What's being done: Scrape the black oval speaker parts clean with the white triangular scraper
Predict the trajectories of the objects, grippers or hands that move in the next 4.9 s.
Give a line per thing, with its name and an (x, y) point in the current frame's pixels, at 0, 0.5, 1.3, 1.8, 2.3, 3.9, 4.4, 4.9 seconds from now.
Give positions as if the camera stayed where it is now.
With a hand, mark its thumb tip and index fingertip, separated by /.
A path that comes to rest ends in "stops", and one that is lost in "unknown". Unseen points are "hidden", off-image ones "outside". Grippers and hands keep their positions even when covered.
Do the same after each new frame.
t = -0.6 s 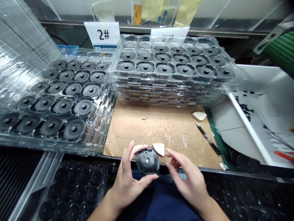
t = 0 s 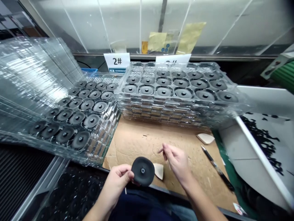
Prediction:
black oval speaker part: (143, 171) (159, 153) hidden hidden hidden hidden hidden hidden
black oval speaker part: hidden hidden hidden hidden hidden (274, 202) (171, 218) (132, 187)
left hand: (135, 172)/(138, 182) (156, 154)/(154, 157) (150, 65)/(148, 61) unknown
right hand: (163, 146)/(158, 155) (164, 131)/(162, 130) (162, 131)/(161, 132) (162, 131)/(161, 131) (177, 156)/(173, 160) (237, 208)/(219, 169) (183, 220)/(159, 198) (158, 176)/(158, 167)

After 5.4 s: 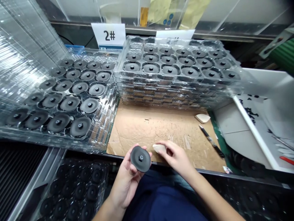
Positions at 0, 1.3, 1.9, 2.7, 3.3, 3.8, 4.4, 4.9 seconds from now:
black oval speaker part: (141, 158) hidden (191, 156) (188, 153) (196, 177) (178, 161) (180, 165) (187, 167)
white triangular scraper: (159, 149) hidden (175, 155) (172, 162) (180, 160) (184, 159) (175, 163) (174, 159)
right hand: (160, 149)/(156, 146) (200, 168)/(183, 165) (177, 158)/(173, 150) (195, 165)/(180, 156) (191, 161)/(173, 162) (188, 154)/(179, 150) (196, 168)/(179, 163) (202, 167)/(190, 162)

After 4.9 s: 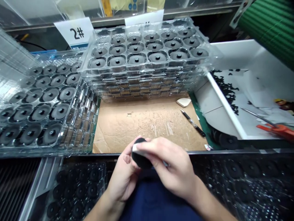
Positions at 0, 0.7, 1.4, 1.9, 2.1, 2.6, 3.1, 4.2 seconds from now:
black oval speaker part: (142, 154) (137, 152) (142, 179) (139, 174) (143, 178) (144, 178) (139, 167) hidden
white triangular scraper: (137, 149) (137, 168) (159, 155) (170, 149) (145, 166) (149, 162) hidden (123, 152)
left hand: (137, 157)/(136, 138) (137, 154)/(135, 138) (148, 174)/(146, 152) (123, 180)/(143, 150) (125, 184)/(146, 154) (135, 179)/(149, 163) (131, 160)/(138, 138) unknown
right hand: (157, 151)/(144, 148) (142, 169)/(128, 161) (148, 171)/(131, 172) (172, 147)/(165, 141) (167, 168)/(151, 159) (149, 162)/(135, 165) (145, 153)/(131, 154) (142, 156)/(128, 149)

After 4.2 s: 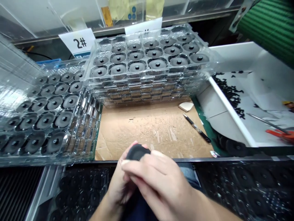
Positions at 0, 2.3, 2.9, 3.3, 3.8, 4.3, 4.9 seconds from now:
black oval speaker part: hidden (141, 152) (143, 156) (144, 161) (139, 164) (137, 163) (149, 181)
white triangular scraper: (124, 164) hidden (139, 158) (156, 165) (163, 141) stops

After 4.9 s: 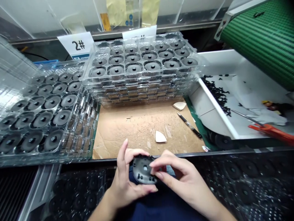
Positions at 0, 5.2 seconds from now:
right hand: (156, 173)/(151, 168) outside

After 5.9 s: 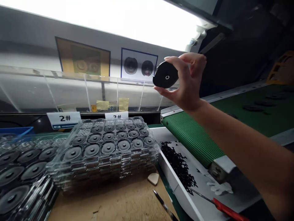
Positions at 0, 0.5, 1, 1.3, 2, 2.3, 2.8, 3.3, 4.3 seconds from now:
black oval speaker part: (166, 75) outside outside outside outside outside outside outside outside
right hand: (154, 87)/(165, 61) outside/(107, 218) outside outside outside outside outside outside outside

